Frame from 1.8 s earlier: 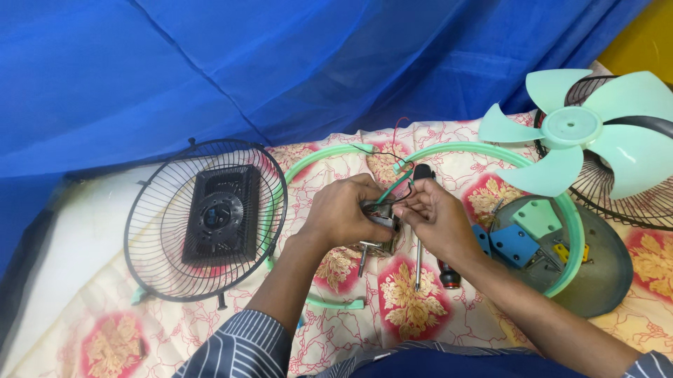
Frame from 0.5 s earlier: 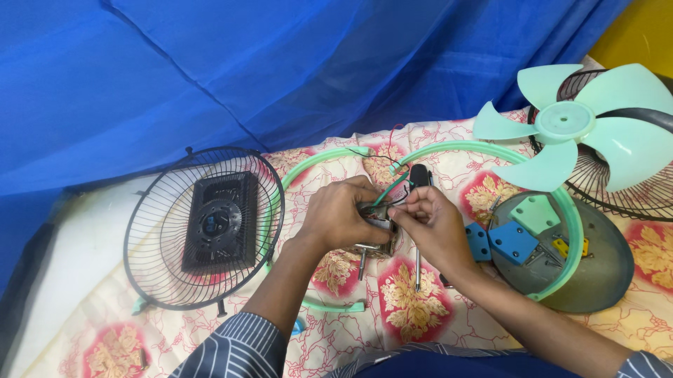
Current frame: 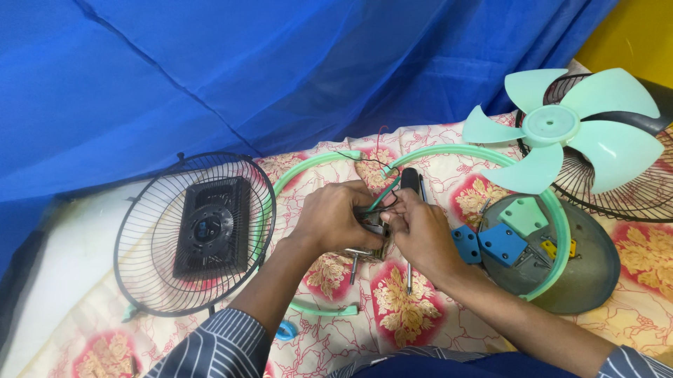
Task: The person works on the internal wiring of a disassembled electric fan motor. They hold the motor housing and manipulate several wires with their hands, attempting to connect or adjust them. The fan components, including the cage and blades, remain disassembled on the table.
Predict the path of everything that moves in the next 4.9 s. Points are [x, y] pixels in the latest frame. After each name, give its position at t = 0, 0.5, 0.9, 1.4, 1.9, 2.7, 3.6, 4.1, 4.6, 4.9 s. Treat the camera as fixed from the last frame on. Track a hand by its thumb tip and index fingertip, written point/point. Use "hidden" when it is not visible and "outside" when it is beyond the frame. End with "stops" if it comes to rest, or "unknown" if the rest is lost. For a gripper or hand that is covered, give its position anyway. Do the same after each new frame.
right hand: [386, 214]/[390, 203] [386, 213]/[385, 212] [384, 212]/[388, 211] [382, 214]/[388, 212] [382, 213]/[382, 212] [382, 215]/[380, 215] [387, 213]/[383, 212] [387, 215]/[389, 221] [389, 215]/[388, 212] [389, 212]/[389, 209]

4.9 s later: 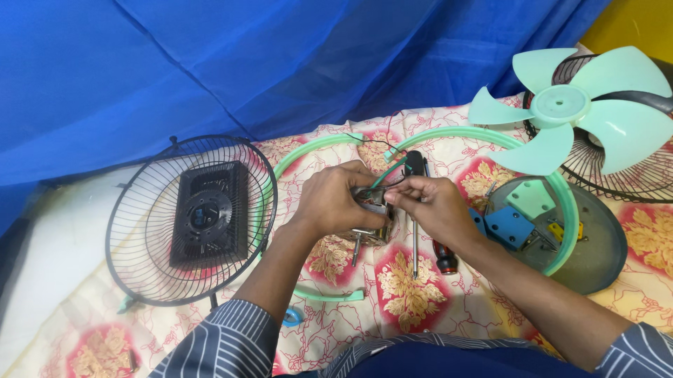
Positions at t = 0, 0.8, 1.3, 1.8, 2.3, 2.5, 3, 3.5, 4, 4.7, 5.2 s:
metal fan motor with wires: [369, 216] [369, 218] [368, 214] [368, 212] [376, 220] [374, 222] [378, 222] [380, 222] stops
left hand: [381, 224]/[379, 190] [379, 226]/[374, 177] [380, 226]/[375, 189] [384, 228]/[379, 186] [390, 240]/[386, 198] [390, 238]/[386, 194] [394, 240]/[388, 195] [394, 238]/[388, 197] stops
right hand: [391, 198]/[390, 195] [387, 199]/[387, 201] [388, 196]/[386, 193] [389, 201]/[388, 199] [394, 215]/[392, 209] [392, 221]/[386, 210] [394, 212]/[391, 207] [399, 214]/[401, 210] [401, 212]/[401, 210] [405, 216]/[400, 207] [400, 211]/[399, 204]

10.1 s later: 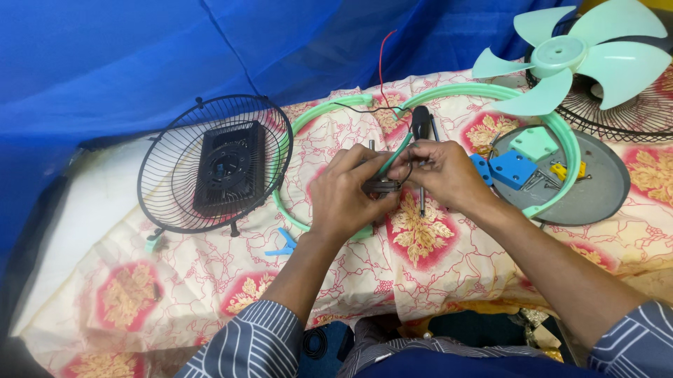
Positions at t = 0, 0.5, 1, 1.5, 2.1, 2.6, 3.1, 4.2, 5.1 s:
left hand: [391, 195]/[389, 158] [390, 195]/[391, 159] [390, 198]/[391, 148] [389, 195]/[388, 144] [391, 197]/[392, 145] [391, 197]/[390, 145] [391, 202]/[385, 154] [390, 200]/[380, 172] [391, 199]/[379, 170]

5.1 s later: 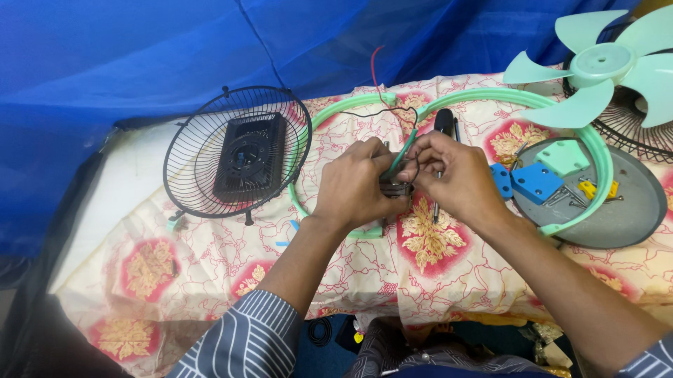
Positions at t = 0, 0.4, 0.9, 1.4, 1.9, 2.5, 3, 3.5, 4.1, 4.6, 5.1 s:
right hand: [408, 174]/[409, 157] [408, 174]/[426, 155] [410, 176]/[417, 168] [419, 180]/[415, 172] [414, 184]/[413, 175] [411, 182]/[409, 170] [405, 177]/[398, 150] [408, 175]/[399, 160] [405, 180]/[395, 161] [402, 181]/[395, 162] [406, 177]/[408, 163]

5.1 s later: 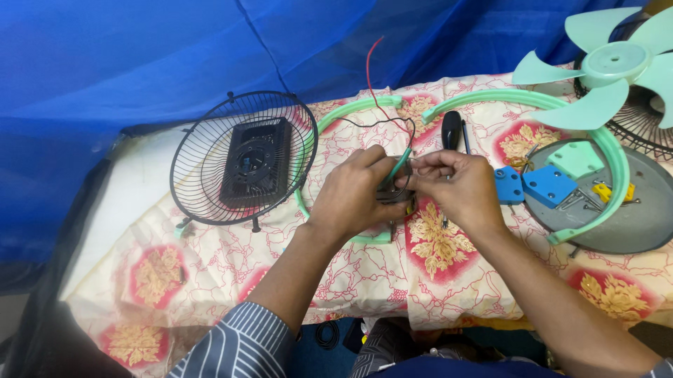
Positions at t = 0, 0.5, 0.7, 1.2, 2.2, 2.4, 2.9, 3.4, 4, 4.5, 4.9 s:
left hand: [401, 208]/[393, 177] [402, 203]/[394, 164] [404, 205]/[396, 170] [405, 211]/[398, 169] [402, 208]/[399, 161] [403, 207]/[400, 163] [407, 211]/[402, 168] [406, 211]/[408, 167] [405, 204]/[401, 165] stops
right hand: [409, 181]/[412, 167] [408, 176]/[408, 179] [408, 172]/[412, 179] [413, 177]/[413, 179] [412, 182]/[418, 181] [412, 173]/[416, 178] [414, 173]/[427, 184] [419, 171]/[424, 180] [416, 186]/[412, 176] [413, 183]/[417, 176] [415, 187]/[411, 178]

